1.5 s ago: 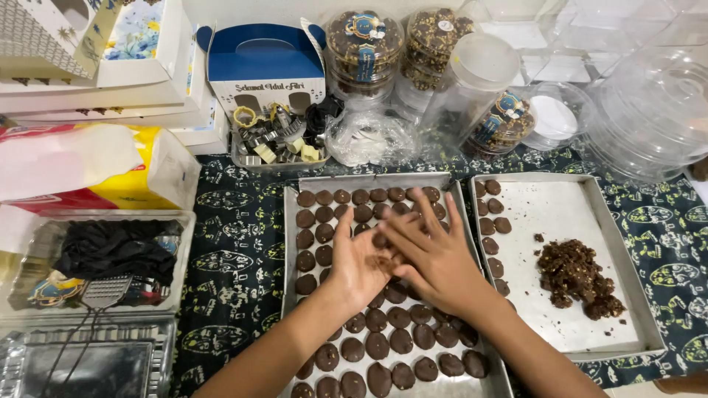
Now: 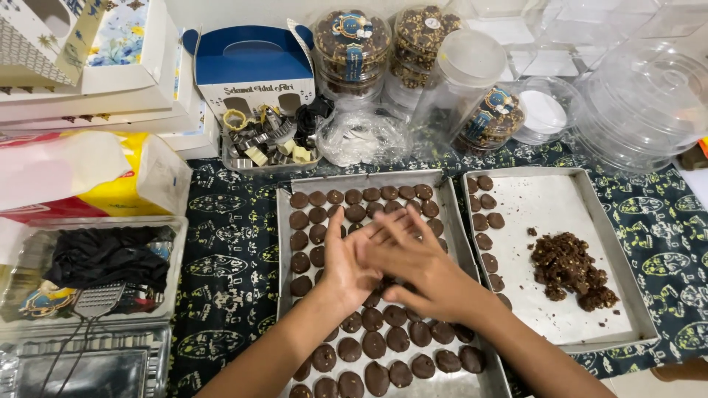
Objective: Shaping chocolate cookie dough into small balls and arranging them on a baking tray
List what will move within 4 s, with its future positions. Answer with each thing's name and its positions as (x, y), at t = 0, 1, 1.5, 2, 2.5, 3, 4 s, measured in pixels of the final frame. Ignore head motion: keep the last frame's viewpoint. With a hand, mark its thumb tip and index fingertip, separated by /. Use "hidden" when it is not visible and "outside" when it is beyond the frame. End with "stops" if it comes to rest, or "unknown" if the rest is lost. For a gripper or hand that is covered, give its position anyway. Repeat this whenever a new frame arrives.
small chocolate dough ball: hidden (371, 243) (371, 249) (372, 255) (372, 261) hidden hidden
right hand: (383, 294)/(356, 254) (380, 279)/(363, 230) (396, 303)/(374, 276) (375, 279)/(365, 235) (391, 302)/(375, 274) (369, 291)/(359, 242) (384, 305)/(363, 274)

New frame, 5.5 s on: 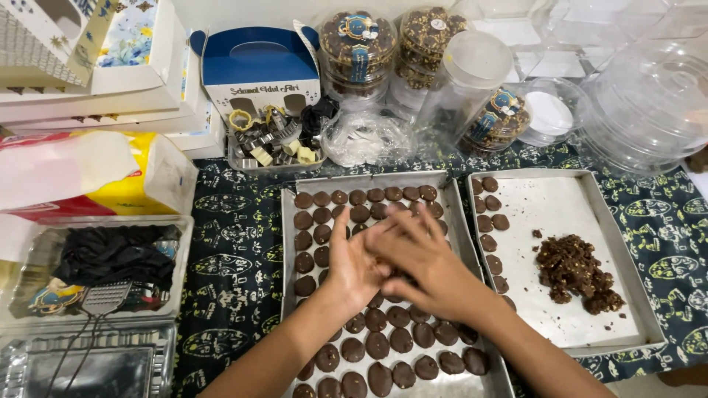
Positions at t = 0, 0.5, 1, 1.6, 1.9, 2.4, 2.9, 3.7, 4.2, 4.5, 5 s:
small chocolate dough ball: hidden hidden hidden hidden hidden hidden hidden hidden (378, 240) (382, 265) hidden
right hand: (382, 288)/(364, 236) (395, 278)/(386, 258) (382, 310)/(358, 267) (380, 301)/(360, 256) (378, 295)/(362, 244) (391, 293)/(382, 274) (378, 289)/(363, 250) (388, 303)/(373, 279) (382, 264)/(380, 233) (380, 277)/(376, 242) (375, 302)/(365, 256)

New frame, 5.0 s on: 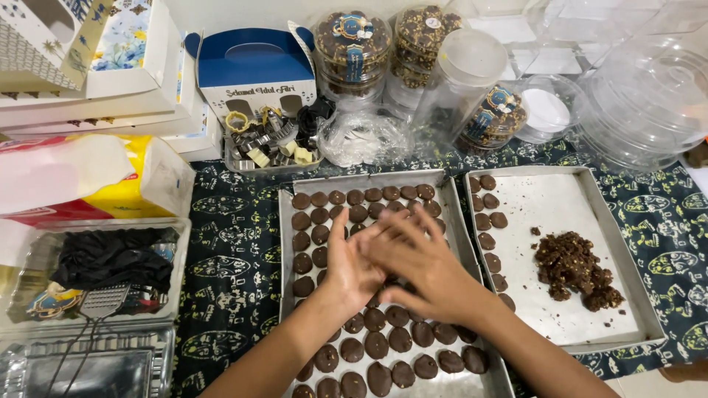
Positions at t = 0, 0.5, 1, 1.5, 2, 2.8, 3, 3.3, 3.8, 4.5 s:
small chocolate dough ball: hidden hidden hidden hidden hidden (380, 266) (379, 262) (376, 256) (372, 245) hidden
right hand: (372, 302)/(363, 256) (386, 284)/(381, 262) (383, 295)/(359, 250) (392, 283)/(377, 264) (380, 299)/(364, 265) (385, 288)/(379, 268) (376, 303)/(363, 277) (371, 303)/(361, 271) (378, 276)/(373, 238) (369, 294)/(359, 240)

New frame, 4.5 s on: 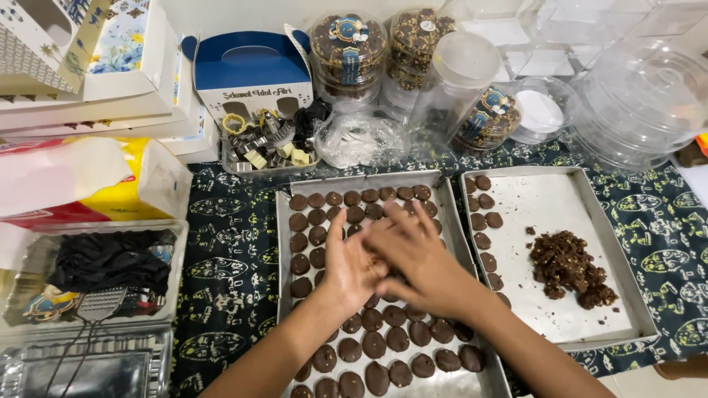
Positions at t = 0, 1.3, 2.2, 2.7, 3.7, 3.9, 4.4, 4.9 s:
right hand: (368, 292)/(358, 238) (373, 285)/(358, 250) (373, 269)/(370, 251) (375, 272)/(381, 256) (377, 269)/(372, 257) (369, 293)/(361, 267) (372, 284)/(362, 240) (388, 296)/(366, 276)

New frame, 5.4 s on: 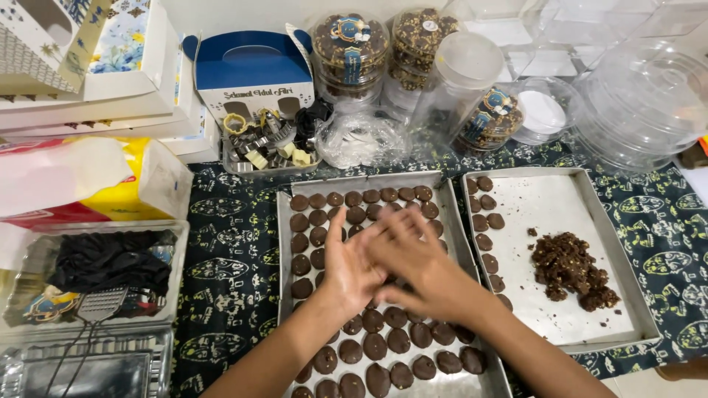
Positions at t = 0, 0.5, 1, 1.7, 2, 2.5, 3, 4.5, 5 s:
left hand: (341, 207)/(396, 217) (340, 208)/(402, 214) (340, 208)/(398, 223) (335, 213)/(399, 218) (333, 218)/(395, 224) (335, 225)/(386, 227) (334, 222)/(386, 224) (336, 217)/(391, 221) (338, 217)/(392, 222)
right hand: (376, 292)/(356, 243) (394, 268)/(375, 248) (383, 306)/(359, 275) (386, 299)/(374, 277) (386, 306)/(370, 280) (373, 279)/(365, 253) (378, 266)/(371, 244) (378, 260)/(374, 238) (376, 263)/(369, 236)

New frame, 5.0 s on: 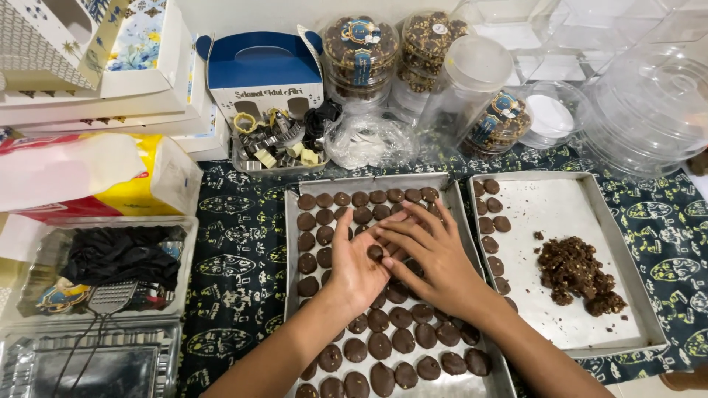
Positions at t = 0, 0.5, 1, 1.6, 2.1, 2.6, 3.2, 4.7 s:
small chocolate dough ball: (375, 252) (380, 249) (378, 250) (376, 251) (376, 249) (376, 247) (386, 255) (516, 337)
left hand: (345, 216)/(398, 222) (340, 215)/(397, 222) (350, 316)/(329, 211) (335, 192)/(400, 197) (333, 202)/(389, 202) (337, 200)/(390, 203) (350, 202)/(402, 206) (365, 204)/(414, 205)
right hand: (382, 262)/(376, 235) (381, 293)/(376, 213) (355, 306)/(335, 211) (405, 228)/(362, 182) (356, 243)/(344, 195) (374, 255)/(368, 237) (395, 263)/(397, 252) (555, 236)/(550, 219)

